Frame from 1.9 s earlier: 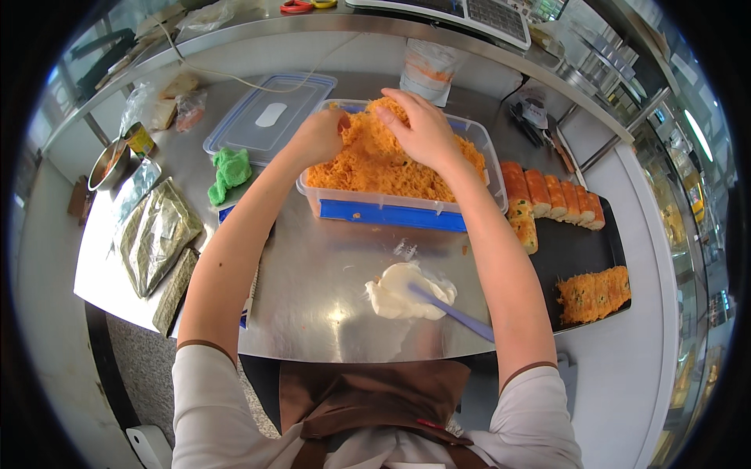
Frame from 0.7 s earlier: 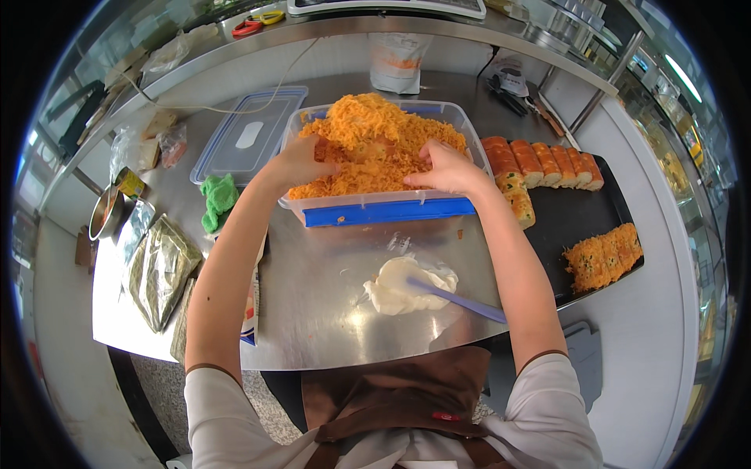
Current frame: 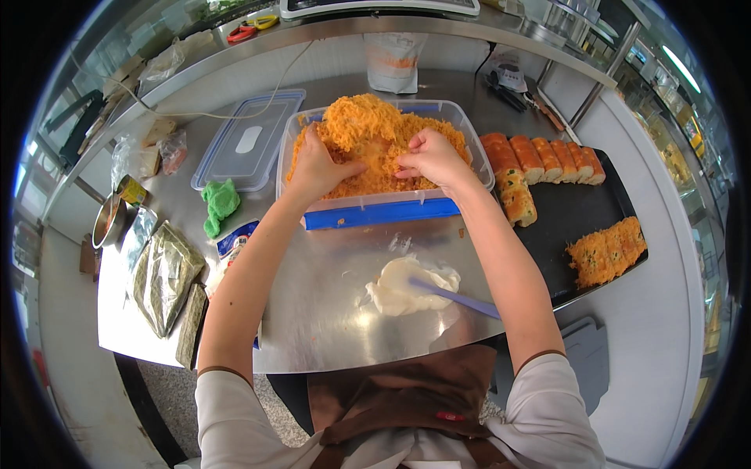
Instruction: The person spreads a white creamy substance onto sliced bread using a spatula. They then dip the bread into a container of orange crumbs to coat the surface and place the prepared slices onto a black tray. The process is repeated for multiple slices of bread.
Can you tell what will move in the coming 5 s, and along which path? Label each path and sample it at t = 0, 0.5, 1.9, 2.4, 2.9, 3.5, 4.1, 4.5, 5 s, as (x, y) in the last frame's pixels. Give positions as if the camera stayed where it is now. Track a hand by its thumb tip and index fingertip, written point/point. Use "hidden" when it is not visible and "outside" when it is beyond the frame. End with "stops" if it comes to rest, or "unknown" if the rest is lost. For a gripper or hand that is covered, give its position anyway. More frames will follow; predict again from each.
bread slice coated in orange crumbs: (364, 127) (364, 127) (349, 122) (372, 117) (375, 120) (410, 133) (411, 132) (410, 130) (402, 131)
left hand: (364, 166)/(314, 125) (328, 141)/(321, 123) (336, 105)/(356, 114) (339, 108)/(349, 114) (341, 89)/(359, 99) (365, 99)/(368, 116) (359, 156)/(351, 136) (385, 133)/(375, 123) (365, 139)/(355, 130)
right hand: (396, 159)/(405, 148) (417, 153)/(415, 131) (369, 116)/(350, 100) (416, 102)/(404, 84) (373, 112)/(380, 94) (441, 107)/(431, 113) (437, 110)/(434, 117) (434, 107)/(431, 119) (433, 106)/(428, 119)

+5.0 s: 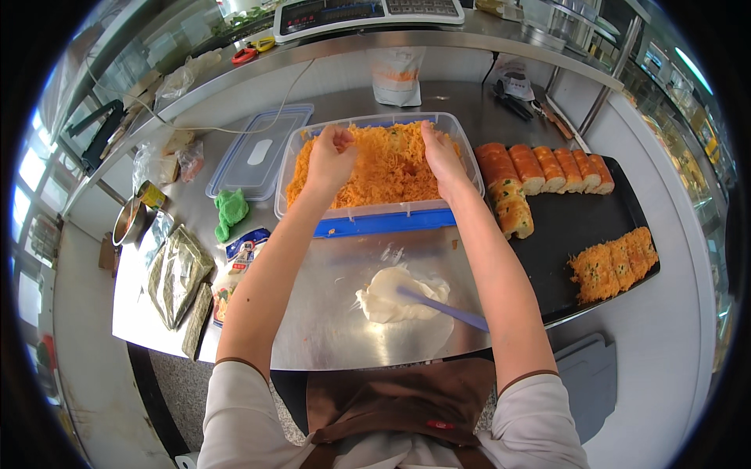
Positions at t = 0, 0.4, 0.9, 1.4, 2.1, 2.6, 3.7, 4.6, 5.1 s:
bread slice coated in orange crumbs: (397, 144) (406, 146) (420, 145) (417, 137) (393, 142) (377, 145) (380, 145) (388, 144) (388, 144)
left hand: (361, 152)/(353, 144) (346, 151)/(344, 141) (374, 142)/(382, 122) (373, 95)/(382, 108) (342, 112)/(353, 131) (336, 126)/(350, 138) (325, 131)/(331, 133) (343, 189)/(335, 179) (350, 157)/(336, 146)
right hand: (425, 119)/(425, 132) (431, 122)/(429, 132) (437, 122)/(427, 129) (426, 108)/(408, 116) (421, 117)/(411, 126) (396, 139)/(397, 125) (404, 123)/(410, 117) (431, 176)/(437, 161) (409, 126)/(415, 120)

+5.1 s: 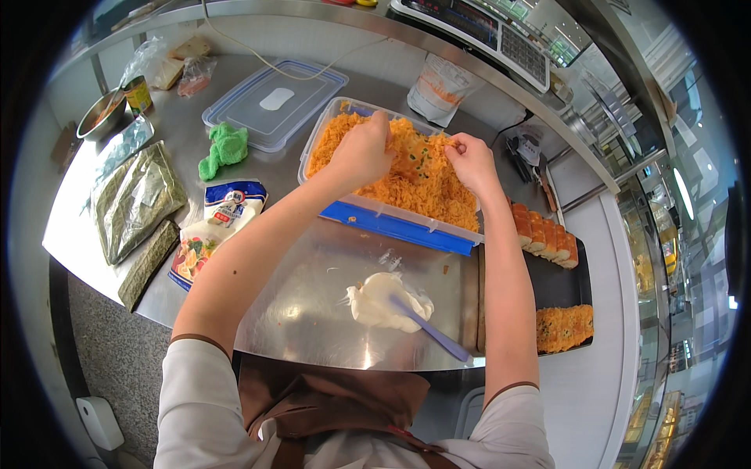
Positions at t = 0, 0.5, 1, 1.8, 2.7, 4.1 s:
bread slice coated in orange crumbs: (419, 154) (419, 154) (419, 154) (428, 150) (423, 151) (417, 133)
left hand: (389, 151)/(380, 134) (384, 152)/(378, 142) (359, 153)/(366, 146) (374, 179)/(372, 165) (394, 157)/(392, 139) (409, 159)/(396, 133)
right hand: (447, 147)/(452, 143) (456, 147)/(460, 145) (461, 155)/(463, 141) (427, 166)/(444, 141) (422, 171)/(437, 148) (436, 189)/(441, 173)

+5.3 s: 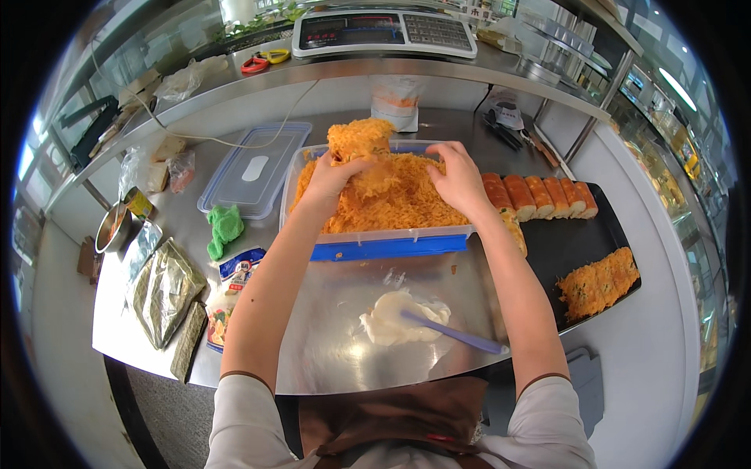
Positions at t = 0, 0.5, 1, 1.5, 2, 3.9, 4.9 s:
bread slice coated in orange crumbs: (361, 147) (369, 152) (369, 152) (368, 153) (377, 139) (566, 262) (552, 279)
left hand: (370, 158)/(361, 146) (363, 143)/(369, 145) (359, 132)/(374, 139) (366, 132)/(376, 137) (353, 139)/(385, 147) (369, 182)/(362, 161) (363, 184)/(358, 165)
right hand: (429, 167)/(431, 152) (407, 133)/(405, 131) (418, 138)/(415, 139) (413, 148)/(415, 148) (372, 164)/(392, 153) (564, 276)/(572, 268) (541, 306)/(536, 294)

